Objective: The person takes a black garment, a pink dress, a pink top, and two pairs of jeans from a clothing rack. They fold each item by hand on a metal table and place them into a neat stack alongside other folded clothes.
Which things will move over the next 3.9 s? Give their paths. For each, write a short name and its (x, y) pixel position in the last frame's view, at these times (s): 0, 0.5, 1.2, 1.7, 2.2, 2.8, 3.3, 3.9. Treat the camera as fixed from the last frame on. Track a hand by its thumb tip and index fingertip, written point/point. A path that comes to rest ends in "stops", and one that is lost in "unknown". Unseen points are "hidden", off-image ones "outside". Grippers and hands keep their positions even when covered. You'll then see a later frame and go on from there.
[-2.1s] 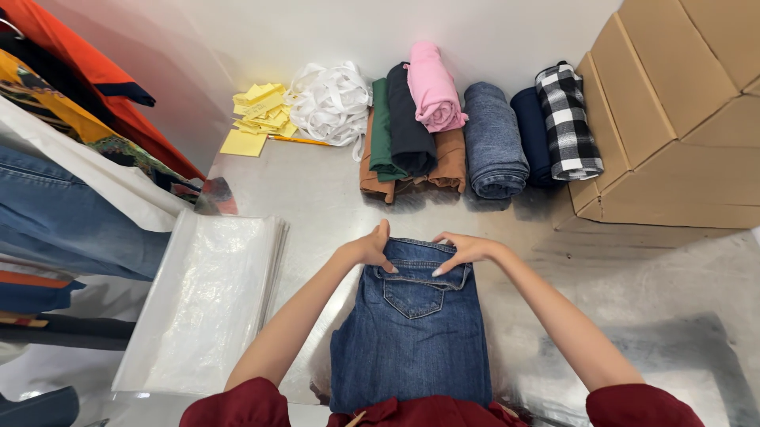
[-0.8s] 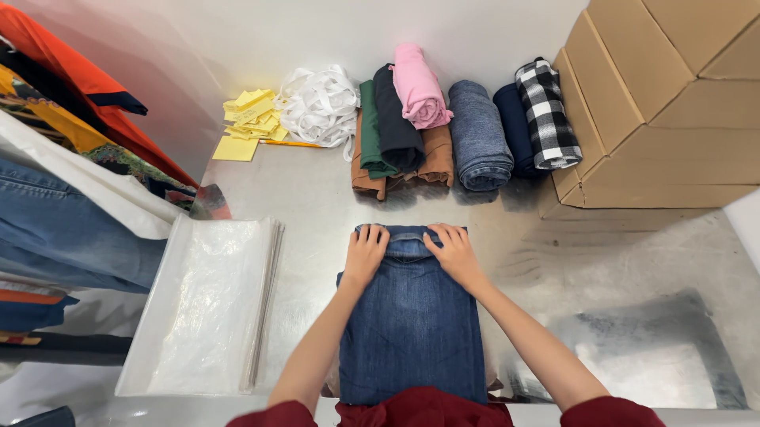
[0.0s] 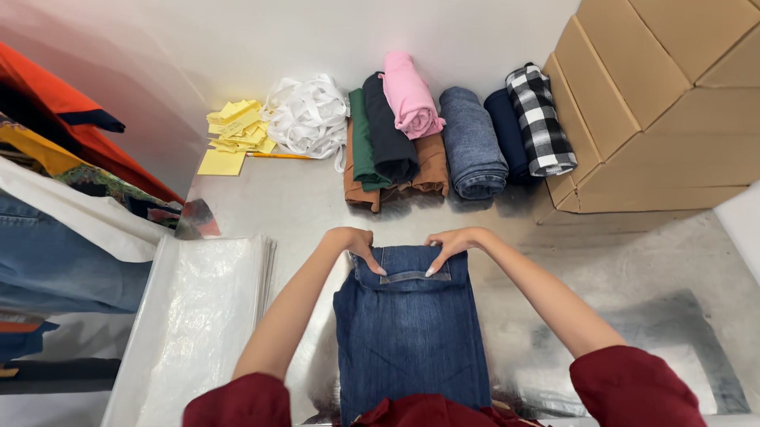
dark blue jeans: (410, 320) (402, 309) (402, 320) (405, 320) (402, 313) (395, 308) (391, 319) (389, 323)
left hand: (384, 279)/(369, 246) (376, 277)/(376, 229) (376, 295)/(374, 274) (376, 290)/(382, 238) (373, 284)/(380, 244) (368, 275)/(385, 236) (368, 291)/(379, 275) (361, 331)/(369, 321)
right hand: (426, 275)/(425, 253) (426, 272)/(425, 240) (434, 290)/(431, 279) (434, 288)/(421, 244) (429, 286)/(425, 240) (425, 281)/(426, 239) (425, 314)/(425, 292) (409, 330)/(403, 275)

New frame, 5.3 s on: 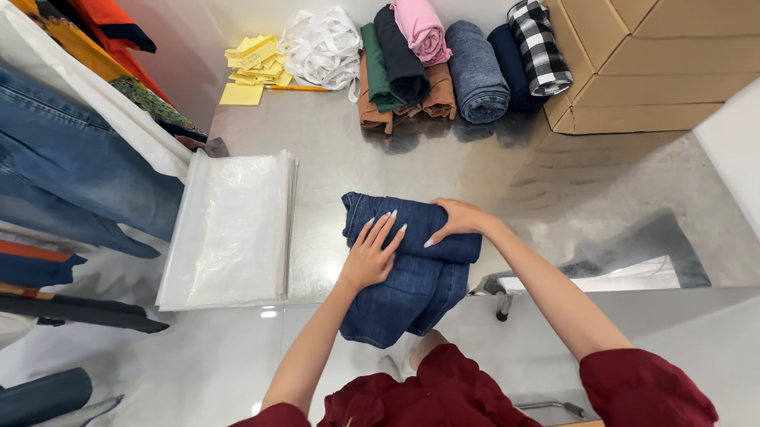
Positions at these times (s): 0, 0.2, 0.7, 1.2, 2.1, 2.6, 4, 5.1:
dark blue jeans: (410, 251) (404, 257) (405, 251) (404, 257) (411, 248) (407, 249) (514, 39) (509, 43)
left hand: (393, 251)/(408, 227) (397, 246)/(405, 217) (391, 245)/(405, 204) (392, 273)/(406, 241) (412, 268)/(406, 267) (418, 241)/(398, 248) (521, 25)/(507, 51) (522, 80)/(527, 84)
right hand: (425, 247)/(428, 204) (426, 249)/(426, 203) (427, 246)/(425, 218) (419, 258)/(414, 217) (425, 278)/(415, 251) (433, 256)/(445, 227) (558, 47)/(560, 59) (612, 106)/(611, 99)

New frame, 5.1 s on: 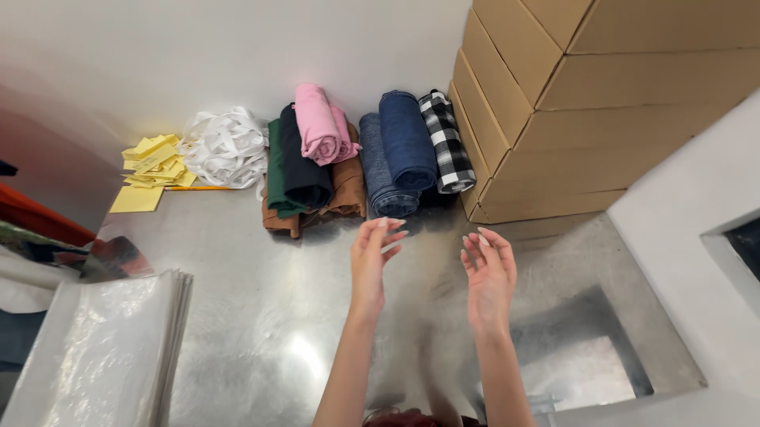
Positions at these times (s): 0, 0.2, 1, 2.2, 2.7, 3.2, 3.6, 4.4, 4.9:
light blue faded jeans with brown patch: (21, 334) (21, 334) (21, 334) (21, 334) (21, 334) (21, 334) outside outside outside
left hand: (384, 221)/(392, 222) (372, 261)/(384, 263) outside outside outside outside outside outside outside
right hand: (484, 243)/(483, 234) (477, 289)/(475, 278) outside outside outside outside outside outside outside

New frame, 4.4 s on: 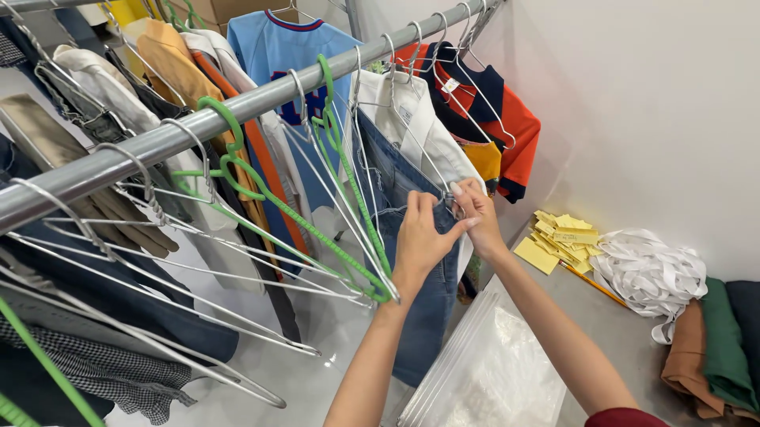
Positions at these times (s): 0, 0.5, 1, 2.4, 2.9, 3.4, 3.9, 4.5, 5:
light blue faded jeans with brown patch: (410, 243) (407, 248) (383, 251) (376, 351) outside outside outside outside outside
silver wire hanger: (398, 142) (386, 153) (385, 158) (387, 142) hidden hidden hidden hidden hidden
left hand: (475, 225)/(438, 205) (477, 222)/(450, 226) (443, 225)/(429, 236) (331, 321)/(331, 304) (273, 393)/(260, 397) outside outside outside outside
right hand: (451, 185)/(455, 212) (473, 198)/(465, 218) (436, 231)/(449, 223) (390, 332)/(394, 332) outside outside unknown

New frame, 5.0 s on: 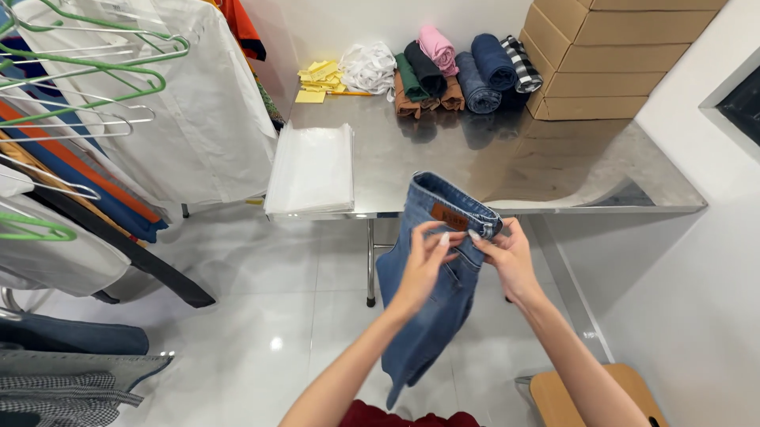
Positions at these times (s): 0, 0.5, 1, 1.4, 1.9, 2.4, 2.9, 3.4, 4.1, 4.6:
light blue faded jeans with brown patch: (433, 279) (458, 290) (453, 212) (452, 160) (452, 139) (447, 143) (446, 153) (445, 158) (445, 169) (447, 166)
left hand: (446, 239)/(441, 223) (449, 246)/(438, 236) (462, 165)/(452, 171) (446, 135)/(438, 139) (445, 88)/(436, 95) (436, 100)/(422, 101) (426, 122)/(427, 114) (436, 122)/(426, 120) (440, 124)/(428, 127) (436, 141)/(428, 136)
right hand: (472, 235)/(492, 226) (495, 228)/(503, 217) (481, 168)/(488, 161) (464, 128)/(469, 126) (460, 81)/(465, 77) (456, 92)/(456, 87) (457, 116)/(456, 109) (466, 131)/(455, 126) (450, 147)/(439, 131) (452, 134)/(444, 120)

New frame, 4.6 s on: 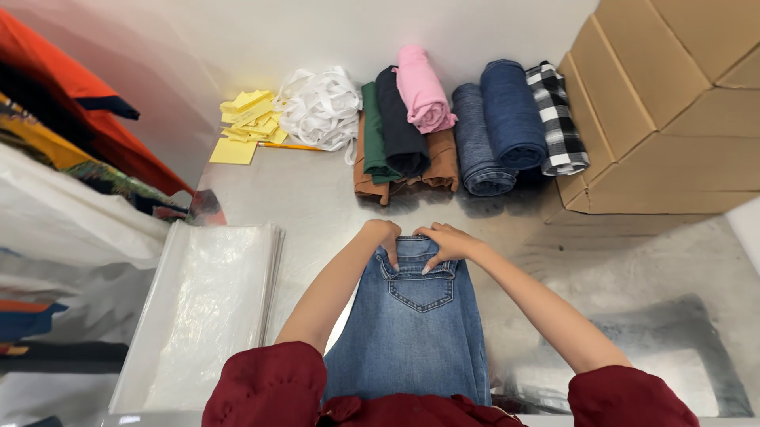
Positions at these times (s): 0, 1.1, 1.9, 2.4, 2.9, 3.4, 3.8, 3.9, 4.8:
light blue faded jeans with brown patch: (411, 323) (412, 321) (410, 324) (411, 323) (410, 308) (413, 321) (410, 321) (409, 321) (399, 354)
left hand: (398, 274)/(394, 242) (394, 260)/(405, 243) (396, 290)/(401, 278) (392, 287)/(393, 243) (391, 232)/(390, 226) (390, 295)/(389, 274) (396, 293)/(393, 267) (397, 293)/(393, 265) (367, 326)/(375, 306)
right hand: (423, 276)/(415, 235) (439, 259)/(428, 241) (432, 289)/(420, 242) (434, 281)/(425, 246) (435, 261)/(424, 225) (424, 289)/(418, 243) (426, 289)/(423, 243) (427, 290)/(425, 244) (434, 343)/(421, 305)

